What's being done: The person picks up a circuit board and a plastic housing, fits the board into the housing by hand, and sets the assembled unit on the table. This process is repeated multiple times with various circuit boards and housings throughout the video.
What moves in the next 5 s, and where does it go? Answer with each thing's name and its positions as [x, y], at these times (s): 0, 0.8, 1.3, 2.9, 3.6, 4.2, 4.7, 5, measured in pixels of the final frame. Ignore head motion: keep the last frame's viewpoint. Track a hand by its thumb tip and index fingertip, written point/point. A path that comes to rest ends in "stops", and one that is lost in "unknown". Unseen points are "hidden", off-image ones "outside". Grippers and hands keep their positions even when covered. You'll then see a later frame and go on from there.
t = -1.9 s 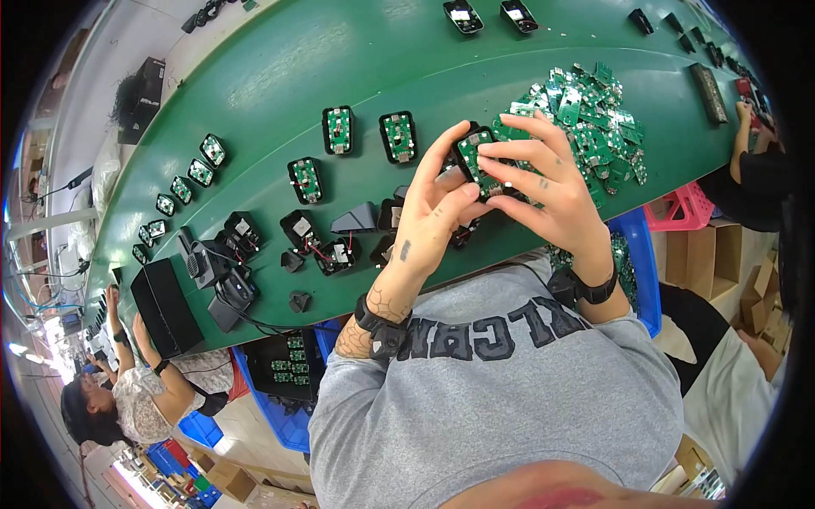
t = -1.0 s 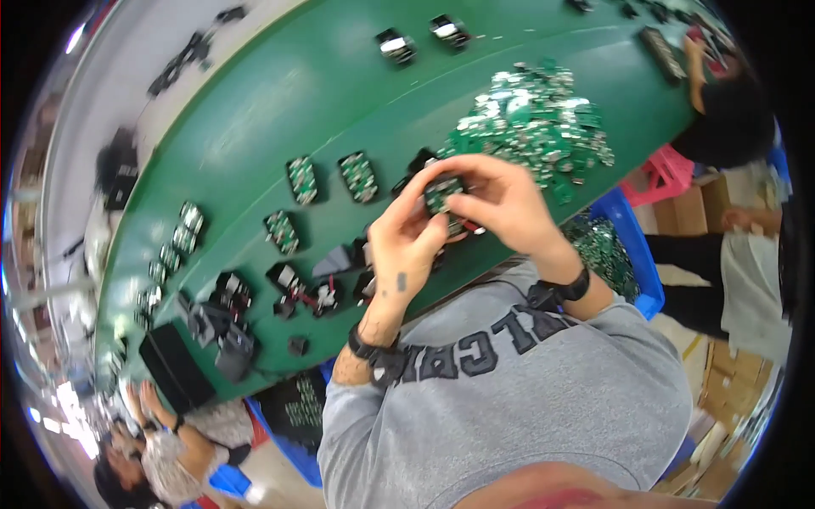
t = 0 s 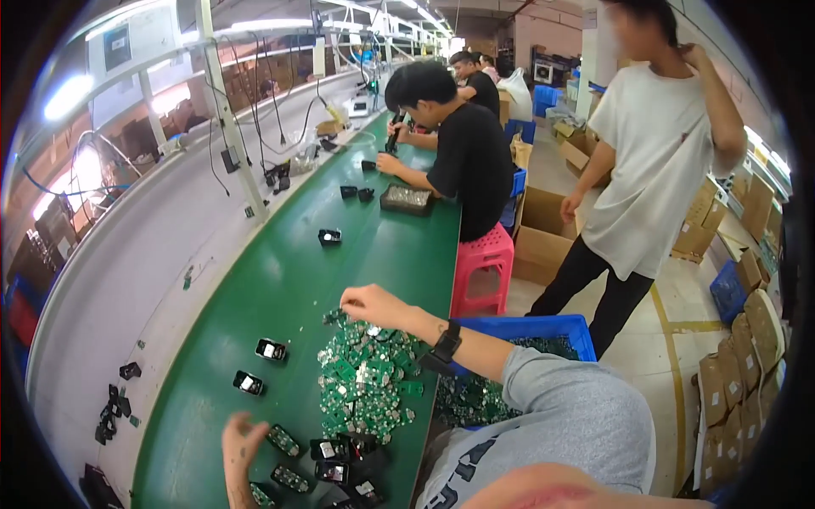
black plastic housing: [250, 383] [318, 453] [342, 488] [329, 485] [331, 485] [338, 480] stops
green circuit board: [334, 314] [372, 381] [341, 467] [359, 473] [352, 482] [338, 480] stops
left hand: [266, 431]/[248, 416] [338, 473]/[296, 437] [374, 494]/[321, 472] [362, 490]/[305, 472] [364, 492]/[305, 472] [365, 490]/[309, 466] [361, 483]/[311, 464] [363, 483]/[315, 462]
right hand: [345, 310]/[344, 309] [366, 368]/[354, 360] [324, 455]/[319, 457] [341, 461]/[337, 465] [337, 464]/[327, 466] [331, 458]/[313, 462] [346, 469]/[330, 471] [335, 445]/[322, 442]

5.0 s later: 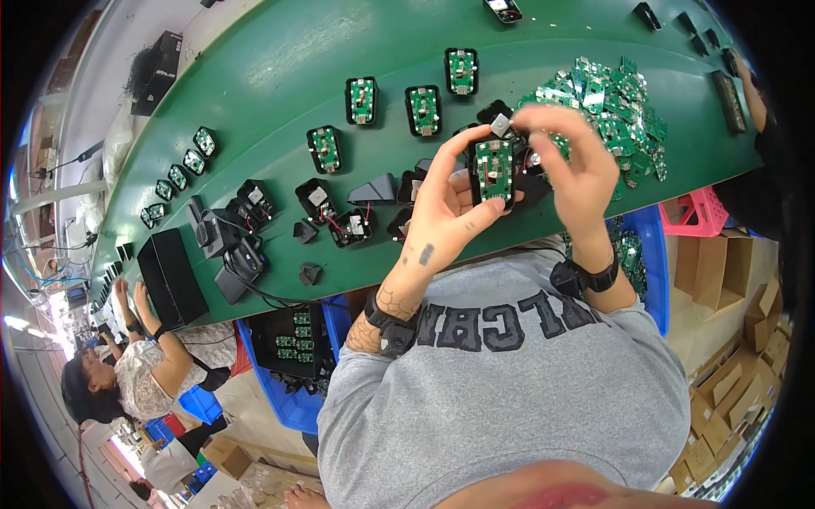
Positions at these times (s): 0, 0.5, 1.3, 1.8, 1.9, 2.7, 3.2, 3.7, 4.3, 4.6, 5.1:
black plastic housing: [492, 173] [490, 173] [499, 166] [534, 83] [541, 50] [531, 61] stops
green circuit board: [493, 172] [491, 172] [499, 166] [533, 83] [541, 50] [531, 61] stops
black plastic housing: [503, 9] [503, 9] [503, 9] [503, 9] [503, 9] [456, 22] [475, 139] [478, 145] [486, 147] [497, 145] [503, 159]
green circuit board: hidden hidden hidden hidden hidden hidden [569, 122] [538, 142] [528, 140] [504, 140] [506, 158]
left hand: [503, 205]/[482, 128] [496, 203]/[475, 124] [502, 194]/[491, 121] [522, 105]/[519, 44] [505, 48]/outside [457, 26]/[444, 7] [503, 173]/[450, 98] [512, 184]/[450, 104] [510, 188]/[458, 106] [516, 191]/[467, 106] [504, 177]/[491, 110]
right hand: [532, 142]/[529, 123] [512, 202]/[502, 168] [499, 163]/[489, 129] [532, 78]/[519, 51] [534, 49]/[526, 30] [595, 99]/[600, 82] [587, 152]/[603, 140] [539, 178]/[562, 173] [542, 171]/[561, 165] [540, 177]/[537, 165] [555, 178]/[543, 171]

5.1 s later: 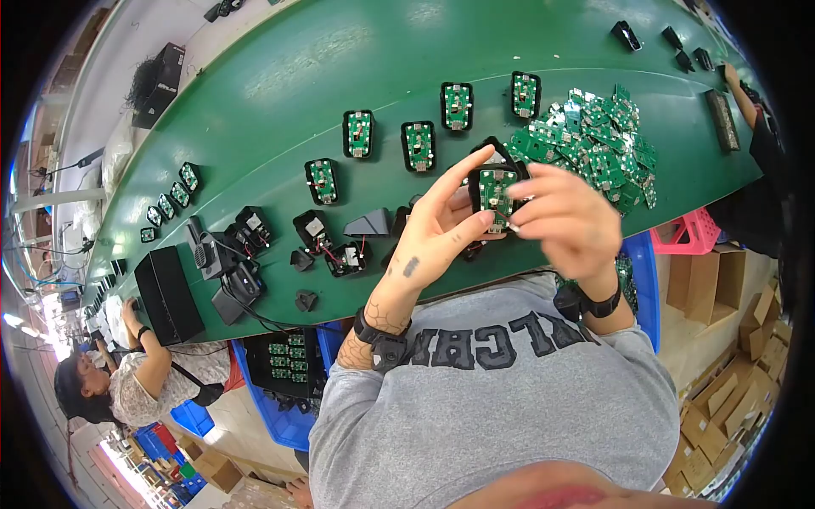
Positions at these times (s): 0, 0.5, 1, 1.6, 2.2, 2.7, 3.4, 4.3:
green circuit board: [497, 199] [501, 195] [499, 201] [498, 199] [505, 193] [516, 192] [501, 200] [479, 196]
left hand: [494, 217]/[484, 149] [494, 222]/[482, 144] [494, 229]/[473, 148] [488, 220]/[465, 150] [473, 208]/[469, 158] [478, 214]/[456, 148] [486, 227]/[461, 150] [476, 219]/[461, 156]
right hand: [543, 217]/[532, 213] [503, 188]/[489, 149] [499, 195]/[481, 157] [505, 178]/[488, 143] [504, 223]/[511, 191] [514, 227]/[515, 177] [503, 238]/[505, 195] [478, 196]/[465, 152]

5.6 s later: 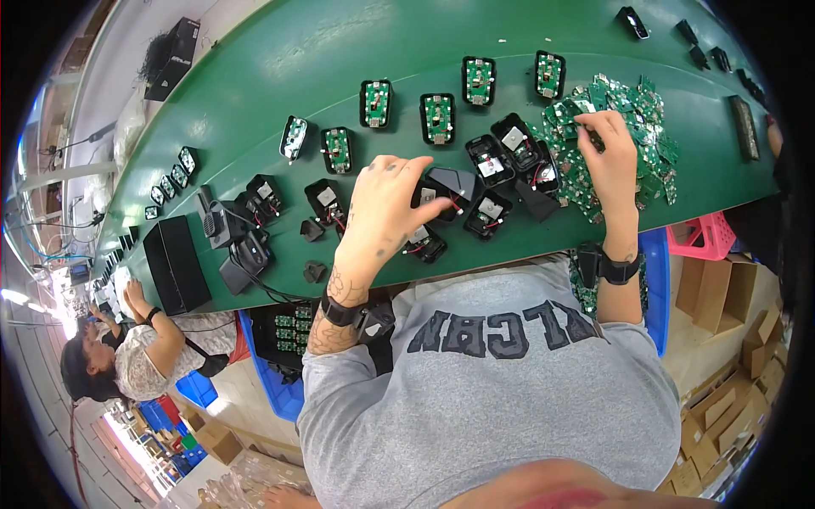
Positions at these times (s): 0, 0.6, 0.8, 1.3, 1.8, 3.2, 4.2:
black plastic housing: [430, 201] [419, 194] [419, 196] [461, 226] [461, 225] [475, 203] [445, 175]
green circuit board: hidden [547, 125] [552, 125] [531, 167] [501, 197] [477, 201] [442, 170]
left hand: [438, 201]/[425, 162] [421, 211]/[407, 172] [427, 220]/[412, 169] [426, 247]/[457, 187] [436, 238]/[462, 183] [470, 204]/[461, 148] [424, 179]/[417, 132]
right hand: [589, 131]/[589, 118] [566, 152]/[559, 106] [566, 146]/[557, 111] [563, 210]/[535, 153] [532, 238]/[509, 176] [491, 205]/[476, 148] [527, 176]/[517, 143]

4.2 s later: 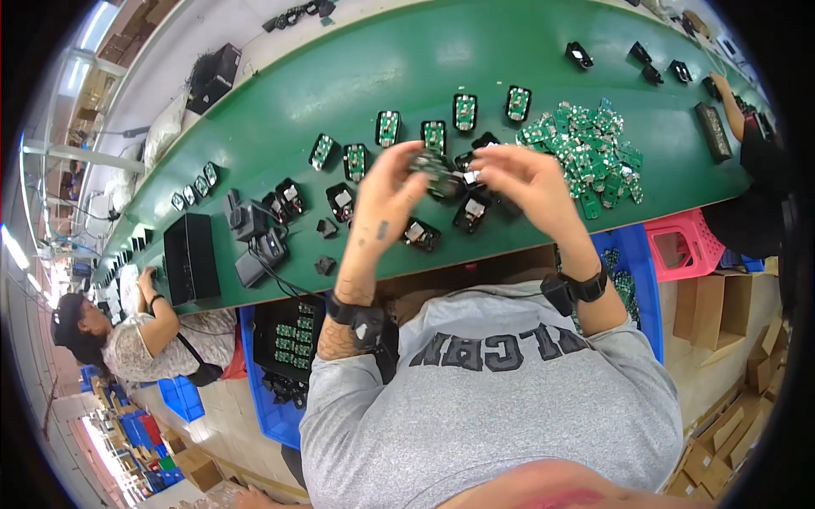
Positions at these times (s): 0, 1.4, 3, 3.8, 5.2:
black plastic housing: [434, 173] [398, 151] stops
green circuit board: [433, 171] [398, 151] stops
black plastic housing: hidden [386, 208] [360, 116] [468, 171] [435, 168]
left hand: [419, 178]/[415, 145] [399, 224]/[385, 198] [346, 96]/[360, 96] [447, 164]/[450, 143] [417, 158]/[436, 156]
right hand: [495, 169]/[487, 148] [547, 155]/[533, 129] [630, 215]/[632, 216] [651, 226]/[653, 218] [566, 144]/[559, 111]

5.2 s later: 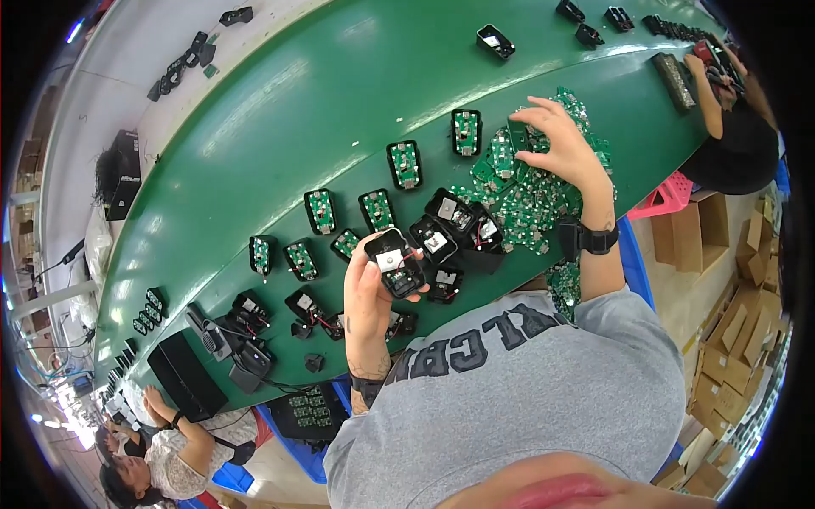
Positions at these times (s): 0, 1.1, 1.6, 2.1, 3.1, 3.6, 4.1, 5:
black plastic housing: [395, 263] [415, 256] [420, 254] [428, 253] [437, 254] [429, 250] [419, 240] [259, 270]
green circuit board: [503, 151] [476, 205] [466, 212] [440, 235] [442, 251] [432, 248] [420, 238] [261, 265]
left hand: [372, 262]/[388, 233] [391, 252]/[406, 224] [398, 254]/[412, 223] [406, 257]/[415, 221] [428, 259]/[417, 208] [427, 263]/[422, 209] [420, 274]/[423, 216] [257, 280]/[240, 255]
right hand: [527, 156]/[514, 119] [505, 224]/[452, 172] [487, 252]/[473, 195] [454, 283]/[446, 227] [476, 262]/[451, 250] [462, 238]/[442, 219] [431, 238]/[411, 214] [523, 173]/[518, 151]

